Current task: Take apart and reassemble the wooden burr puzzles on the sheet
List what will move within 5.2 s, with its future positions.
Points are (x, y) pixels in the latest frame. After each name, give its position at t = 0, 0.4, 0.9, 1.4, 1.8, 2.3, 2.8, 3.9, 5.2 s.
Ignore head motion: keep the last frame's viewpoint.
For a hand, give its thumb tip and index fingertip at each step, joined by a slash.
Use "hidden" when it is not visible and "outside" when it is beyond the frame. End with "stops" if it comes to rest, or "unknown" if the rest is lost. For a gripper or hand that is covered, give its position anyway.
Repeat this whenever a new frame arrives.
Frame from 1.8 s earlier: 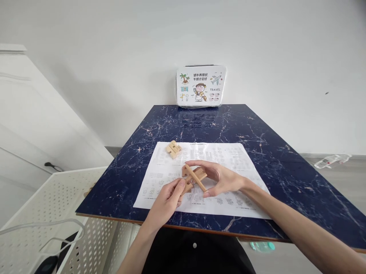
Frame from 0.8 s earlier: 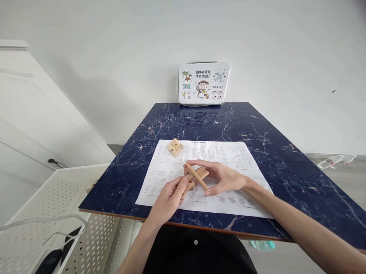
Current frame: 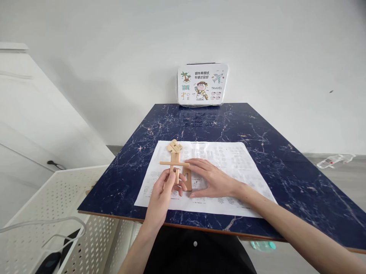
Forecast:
large darker wooden cross burr puzzle: (177, 166) (177, 166) (180, 168) (182, 170) (186, 174) (190, 174) (189, 174) (194, 169) (194, 172)
left hand: (177, 172)/(181, 174) (176, 172)/(181, 171) (184, 176)/(182, 171) (186, 178)/(185, 177) (189, 182)/(189, 178) (191, 181)/(194, 192) (192, 182)/(194, 184) (197, 186)/(198, 198) (195, 186)/(197, 199)
right hand: (191, 200)/(181, 166) (191, 178)/(190, 158) (205, 170)/(188, 156) (199, 185)/(188, 157) (194, 194)/(186, 160) (194, 195)/(185, 160) (193, 192)/(184, 164) (200, 182)/(187, 161) (199, 185)/(187, 164)

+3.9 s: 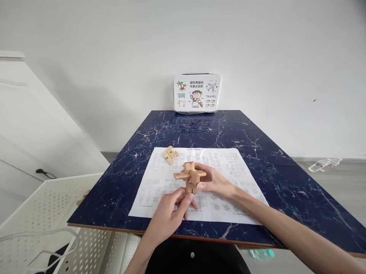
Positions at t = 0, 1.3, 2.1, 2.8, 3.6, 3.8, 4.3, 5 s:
large darker wooden cross burr puzzle: (190, 177) (190, 179) (189, 184) (190, 176) (226, 145) stops
small pale wooden burr puzzle: (170, 155) (170, 155) (170, 155) (170, 155) (170, 155) (170, 155) (170, 155) (178, 157)
left hand: (194, 193)/(195, 206) (192, 194)/(193, 207) (196, 198)/(188, 215) (190, 192)/(191, 205) (194, 197)/(192, 207) (194, 197)/(191, 207) (192, 190)/(190, 196) (186, 164)/(182, 151)
right hand: (196, 190)/(183, 169) (195, 192)/(183, 172) (194, 195)/(185, 182) (196, 183)/(185, 172) (218, 149)/(232, 140) (219, 151)/(234, 139) (201, 169)/(198, 167) (200, 169)/(197, 169)

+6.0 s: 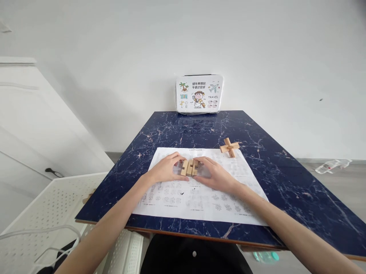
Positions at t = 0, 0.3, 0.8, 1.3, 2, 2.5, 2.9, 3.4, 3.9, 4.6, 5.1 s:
small pale wooden burr puzzle: (189, 167) (189, 162) (185, 156) (187, 159) (197, 160) (194, 157) (194, 160) stops
left hand: (190, 181)/(188, 163) (190, 171)/(188, 150) (185, 158)/(184, 144) (178, 146)/(179, 160) (192, 161)/(194, 167) (184, 154)/(188, 148) (192, 169)/(197, 155) (196, 173)/(194, 158) (196, 176)/(193, 158) stops
right hand: (196, 176)/(192, 161) (198, 167)/(200, 154) (205, 154)/(211, 163) (205, 156)/(200, 163) (205, 158)/(200, 166) (207, 151)/(207, 162) (199, 164)/(197, 160) (200, 165)/(197, 160) (201, 166)/(197, 163) (199, 165)/(199, 162) (200, 164)/(201, 164)

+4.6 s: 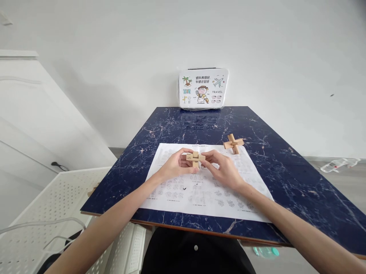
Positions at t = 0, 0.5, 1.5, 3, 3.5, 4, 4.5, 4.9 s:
small pale wooden burr puzzle: (195, 158) (196, 158) (193, 156) (192, 158) (194, 165) (194, 168) (195, 166) (179, 149)
left hand: (199, 171)/(195, 155) (199, 173)/(196, 154) (196, 165)/(191, 149) (186, 144)/(194, 159) (195, 155)/(203, 169) (198, 160)/(206, 175) (199, 166)/(204, 177) (179, 141)/(186, 147)
right hand: (202, 161)/(202, 157) (203, 160)/(204, 159) (213, 150)/(212, 153) (203, 159)/(202, 162) (202, 162)/(201, 164) (199, 164)/(199, 165) (200, 162)/(198, 160) (200, 163)/(199, 162)

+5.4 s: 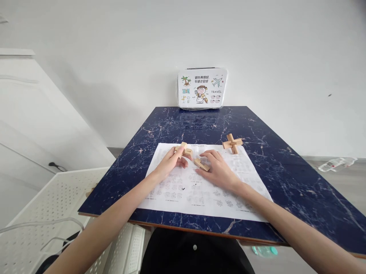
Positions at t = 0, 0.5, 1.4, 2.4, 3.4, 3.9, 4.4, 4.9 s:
small pale wooden burr puzzle: (186, 153) (190, 153) (193, 155) (188, 151) (191, 155) (191, 152) (190, 151) (195, 157)
left hand: (186, 146)/(188, 154) (191, 153)/(190, 157) (192, 155)/(195, 152) (187, 148)/(190, 147) (196, 166)/(189, 148) (196, 162)/(187, 142) (194, 160)/(189, 143) (198, 168)/(197, 150)
right hand: (198, 168)/(198, 159) (204, 154)/(205, 157) (208, 150)/(208, 160) (204, 155)/(198, 154) (203, 158)/(199, 160) (203, 157)/(206, 163) (199, 159)/(205, 169) (199, 159)/(211, 171)

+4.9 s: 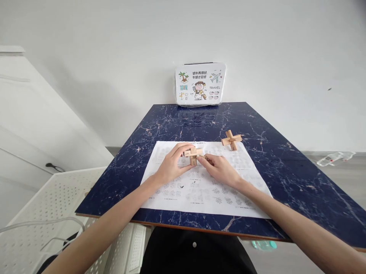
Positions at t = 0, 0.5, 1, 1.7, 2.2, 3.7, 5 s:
small pale wooden burr puzzle: (193, 155) (195, 159) (195, 161) (193, 158) (196, 154) (217, 144) (217, 144)
left hand: (196, 166)/(195, 147) (197, 168)/(198, 153) (199, 170)/(199, 156) (199, 172)/(197, 151) (199, 168)/(195, 144) (192, 168)/(195, 168) (191, 169)/(195, 168)
right hand: (197, 157)/(210, 169) (197, 161)/(206, 169) (196, 164)/(203, 172) (199, 156)/(202, 163) (203, 149)/(205, 163) (198, 157)/(202, 165) (197, 158)/(202, 165)

